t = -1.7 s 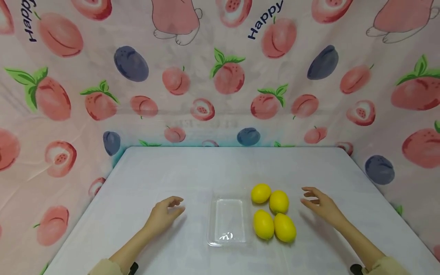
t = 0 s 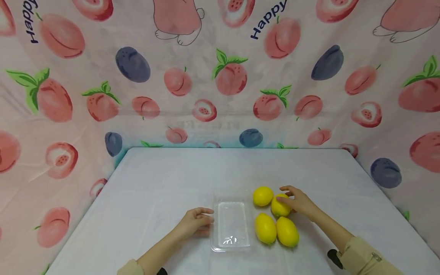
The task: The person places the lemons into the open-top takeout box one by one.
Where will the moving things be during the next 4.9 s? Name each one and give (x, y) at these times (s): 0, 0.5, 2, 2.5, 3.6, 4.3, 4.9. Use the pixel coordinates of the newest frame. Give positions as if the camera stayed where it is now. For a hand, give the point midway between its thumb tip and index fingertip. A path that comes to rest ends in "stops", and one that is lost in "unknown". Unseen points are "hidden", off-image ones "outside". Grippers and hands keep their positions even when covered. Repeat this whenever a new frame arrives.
yellow lemon: (281, 205) (281, 205) (288, 199) (285, 194) (242, 197) (226, 207) (226, 209)
right hand: (279, 193) (281, 195) (287, 189) (283, 184) (238, 189) (221, 199) (223, 202)

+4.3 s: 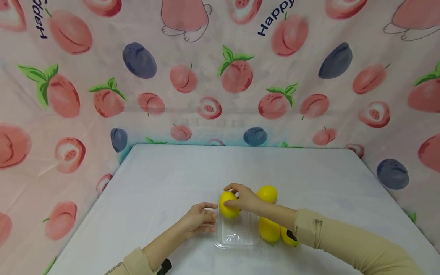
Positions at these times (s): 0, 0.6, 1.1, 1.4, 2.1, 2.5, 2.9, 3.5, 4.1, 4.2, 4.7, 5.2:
right hand: (226, 197) (227, 200) (229, 201) (229, 200) (230, 198) (232, 198) (233, 198) (241, 198) (250, 197) (251, 197) (264, 198) (281, 205)

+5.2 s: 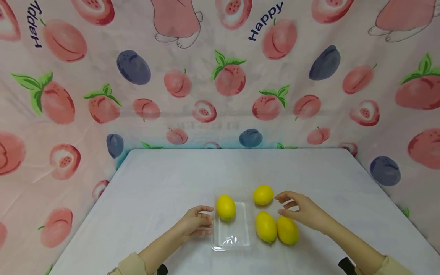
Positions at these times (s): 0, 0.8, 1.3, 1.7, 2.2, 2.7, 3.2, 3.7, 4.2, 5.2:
yellow lemon: (287, 230) (287, 230) (288, 231) (289, 230) (288, 223) (287, 212) (281, 206) (273, 200) (264, 196) (250, 195)
right hand: (276, 204) (290, 218) (286, 221) (285, 222) (285, 216) (286, 205) (280, 199) (271, 194) (263, 190) (246, 189)

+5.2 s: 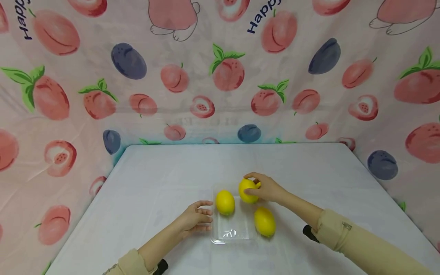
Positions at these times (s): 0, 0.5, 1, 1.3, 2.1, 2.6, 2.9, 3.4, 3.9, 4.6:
yellow lemon: (249, 191) (241, 195) (241, 194) (240, 195) (239, 200) stops
right hand: (245, 185) (237, 191) (235, 192) (236, 195) (235, 201) (236, 199) (239, 194) (248, 184) (262, 174) (262, 181)

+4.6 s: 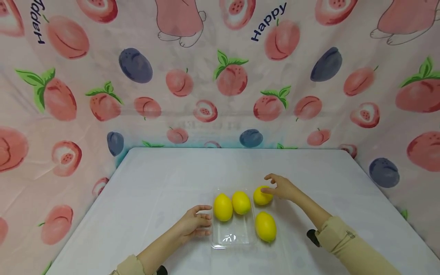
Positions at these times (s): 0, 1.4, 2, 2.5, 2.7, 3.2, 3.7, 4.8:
yellow lemon: (263, 196) (263, 196) (266, 197) (268, 192) (268, 191) (264, 193) (256, 203) (231, 222)
right hand: (263, 185) (259, 191) (261, 193) (263, 189) (264, 187) (261, 189) (251, 198) (225, 217)

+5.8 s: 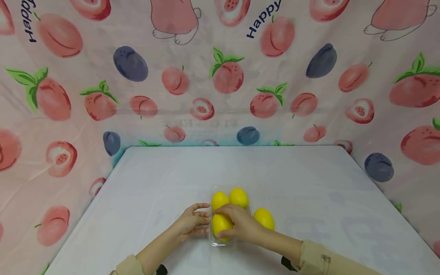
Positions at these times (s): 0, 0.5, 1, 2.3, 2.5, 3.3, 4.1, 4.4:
yellow lemon: (265, 219) (265, 219) (265, 219) (265, 219) (265, 219) (265, 224) (266, 212) (260, 209)
right hand: (216, 223) (217, 224) (218, 226) (241, 214) (250, 212) (260, 220) (261, 207) (256, 203)

